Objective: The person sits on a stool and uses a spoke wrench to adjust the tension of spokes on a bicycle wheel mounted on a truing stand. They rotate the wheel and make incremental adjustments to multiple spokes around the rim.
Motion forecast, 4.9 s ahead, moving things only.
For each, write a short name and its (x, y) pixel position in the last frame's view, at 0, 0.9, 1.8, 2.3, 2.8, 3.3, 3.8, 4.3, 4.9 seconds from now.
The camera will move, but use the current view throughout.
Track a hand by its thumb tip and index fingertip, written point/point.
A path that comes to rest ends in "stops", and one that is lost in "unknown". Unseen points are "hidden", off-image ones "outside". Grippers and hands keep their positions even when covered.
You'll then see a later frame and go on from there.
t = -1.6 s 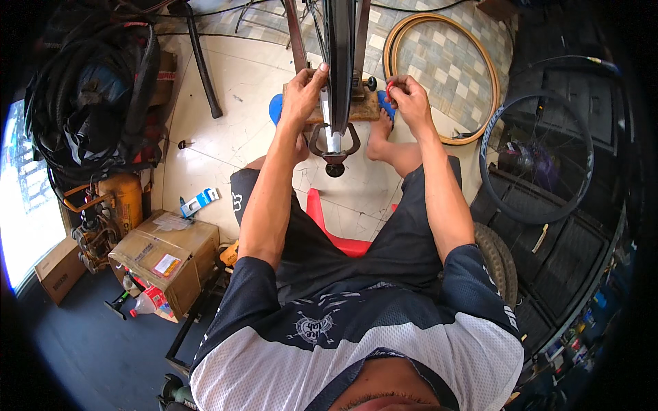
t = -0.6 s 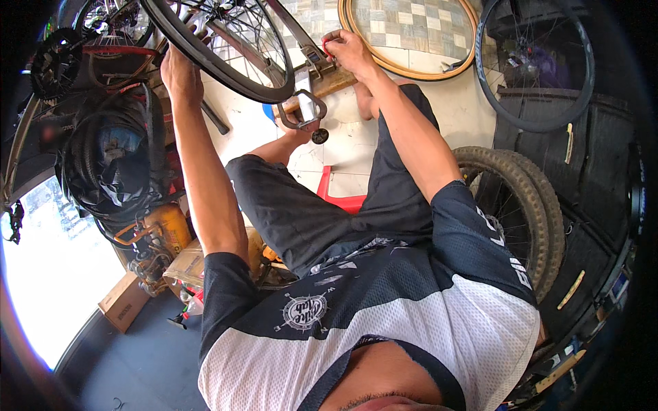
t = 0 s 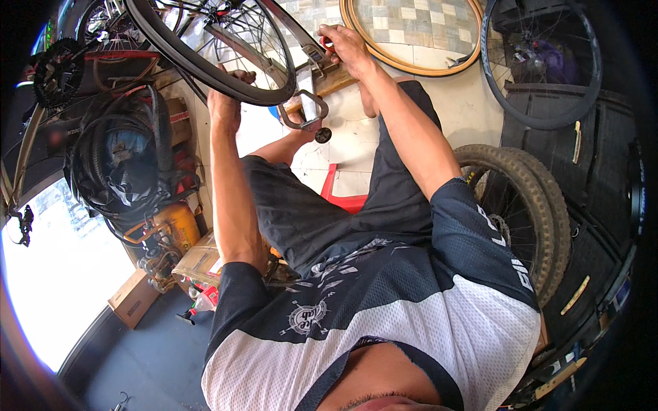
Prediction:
small red spoke wrench: (325, 42) (323, 42) (320, 43) (318, 46) (317, 47) (319, 47) (319, 48) (318, 49) (296, 65)
left hand: (220, 68)/(240, 74) (221, 70)/(234, 71) (196, 61)/(216, 60) (224, 73)/(241, 74) (169, 50)/(191, 41) (207, 61)/(220, 61) (237, 67)/(257, 73) (237, 66)/(256, 73) (244, 71)/(255, 71)
right hand: (320, 29)/(318, 37) (314, 33)/(318, 42) (313, 33)/(316, 42) (310, 34)/(313, 43) (310, 36)/(314, 45) (311, 36)/(315, 46) (310, 36)/(313, 44) (311, 58)/(313, 48) (296, 65)/(302, 65)

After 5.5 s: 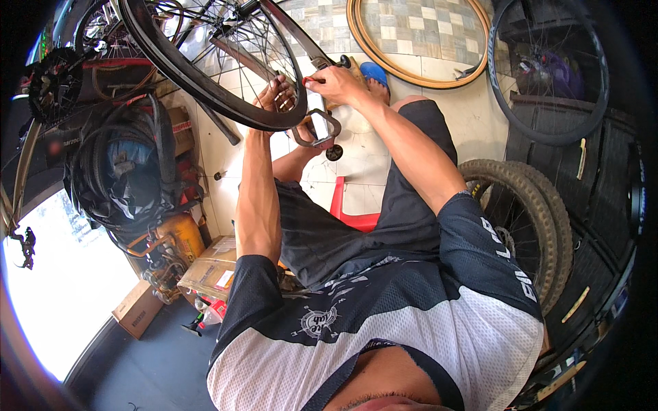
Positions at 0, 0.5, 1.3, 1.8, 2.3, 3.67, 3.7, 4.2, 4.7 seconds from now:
small red spoke wrench: (311, 81) (296, 83) (284, 95) (290, 91) stops
left hand: (271, 81)/(283, 76) (278, 83)/(279, 83) (275, 91)/(286, 92) (287, 93)/(282, 105) (281, 89)/(278, 98) (285, 89)/(286, 101) (287, 89)/(286, 102) (284, 84)/(285, 92) (275, 88)/(276, 92)
right hand: (307, 86)/(314, 86) (294, 90)/(304, 88) (284, 104)/(289, 96) (289, 99)/(293, 95) (287, 98)/(290, 98) (287, 100)/(295, 97) (289, 99)/(296, 97) (289, 97)/(291, 97) (290, 93)/(297, 92)

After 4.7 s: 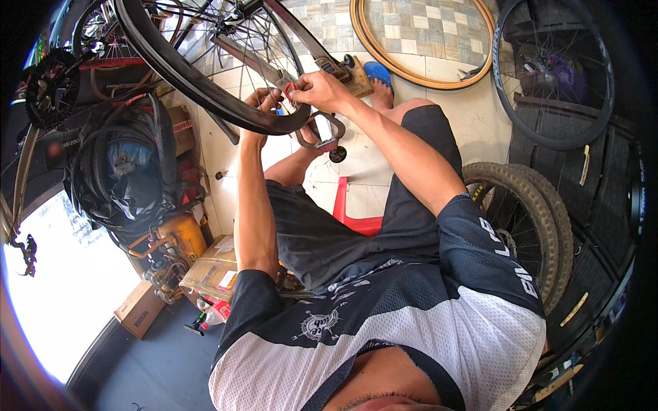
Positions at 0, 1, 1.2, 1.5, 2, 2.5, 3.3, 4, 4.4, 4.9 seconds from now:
left hand: (276, 90)/(277, 93) (285, 94)/(286, 99) (291, 105)/(292, 97) (259, 82)/(273, 97) (288, 88)/(287, 89) (282, 91)/(290, 94) (276, 84)/(280, 89) (283, 97)/(291, 100) (291, 92)/(285, 100) (282, 86)/(282, 91)
right hand: (292, 95)/(299, 93) (292, 100)/(294, 96) (290, 100)/(291, 97) (284, 99)/(283, 101) (296, 93)/(305, 89) (288, 101)/(295, 95) (294, 90)/(298, 88) (290, 105)/(294, 98) stops

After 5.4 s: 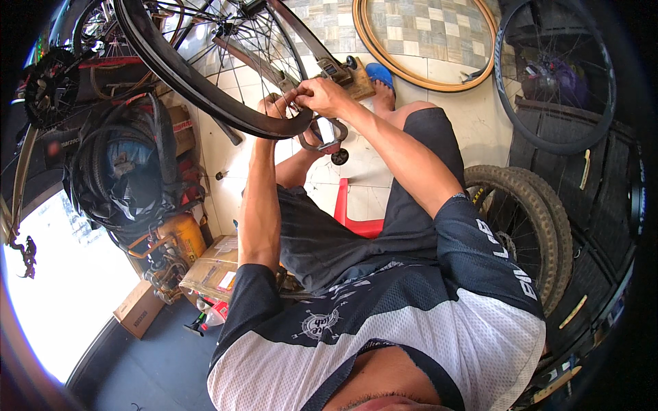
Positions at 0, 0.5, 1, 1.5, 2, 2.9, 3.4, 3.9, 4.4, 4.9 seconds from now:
left hand: (295, 103)/(294, 95) (276, 86)/(278, 97) (290, 90)/(287, 91) (287, 93)/(289, 99) (296, 92)/(291, 103) (280, 81)/(286, 87) (293, 91)/(297, 99) (297, 98)/(296, 89) (287, 85)/(289, 89) (289, 90)/(296, 95)
right hand: (295, 100)/(296, 96) (296, 93)/(299, 91) (294, 100)/(302, 98) (291, 104)/(300, 98) (296, 100)/(297, 94) (301, 94)/(309, 91) (296, 100)/(300, 95) (298, 99)/(301, 95) (303, 93)/(309, 91) (294, 102)/(298, 93)

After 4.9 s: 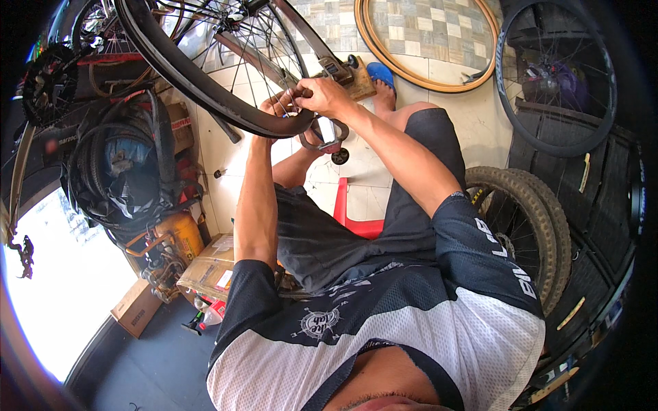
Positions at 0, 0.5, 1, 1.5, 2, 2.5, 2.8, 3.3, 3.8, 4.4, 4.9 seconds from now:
small red spoke wrench: (293, 95) (300, 93) (302, 72) (306, 58) (308, 59) (298, 91) (291, 96) (298, 93) (297, 88) (291, 94) (293, 92)
left hand: (289, 90)/(296, 94) (303, 86)/(293, 101) (267, 74)/(281, 74) (275, 77)/(288, 72) (277, 66)/(288, 67) (279, 69)/(286, 69) (273, 71)/(285, 78) (296, 99)/(293, 95) (278, 84)/(280, 91) (290, 91)/(289, 99) (290, 102)/(290, 91)
right hand: (294, 101)/(298, 92) (299, 97)/(301, 92) (304, 77)/(309, 75) (308, 62)/(313, 62) (310, 64)/(315, 63) (299, 97)/(307, 92) (295, 103)/(299, 97) (300, 99)/(302, 94) (299, 91)/(305, 89) (294, 103)/(301, 97) (294, 101)/(297, 97)

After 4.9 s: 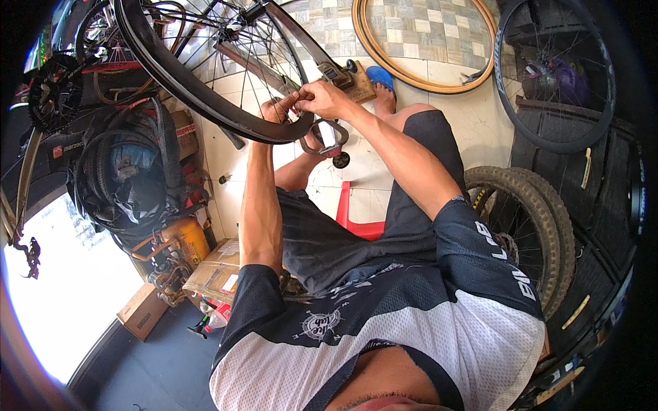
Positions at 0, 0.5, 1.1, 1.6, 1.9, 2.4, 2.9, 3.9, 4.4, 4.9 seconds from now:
black spoked bicycle wheel: (215, 53) (217, 52) (220, 46) (222, 37) (222, 33) (241, 35) (234, 34) stops
small red spoke wrench: (296, 97) (299, 95) (305, 71) (313, 64) (319, 61) (317, 63) stops
left hand: (293, 106)/(293, 96) (300, 96)/(295, 101) (295, 90)/(296, 91) (292, 90)/(294, 91) (228, 84)/(236, 80) (190, 69)/(188, 75) (277, 119)/(261, 114) (275, 118)/(253, 113) (270, 114)/(250, 108) (250, 106)/(224, 105)
right hand: (297, 105)/(300, 101) (299, 104)/(300, 102) (311, 74)/(315, 70) (320, 67)/(324, 62) (324, 64)/(328, 57) (323, 68)/(327, 60) (323, 68)/(327, 60) (321, 70)/(325, 65) stops

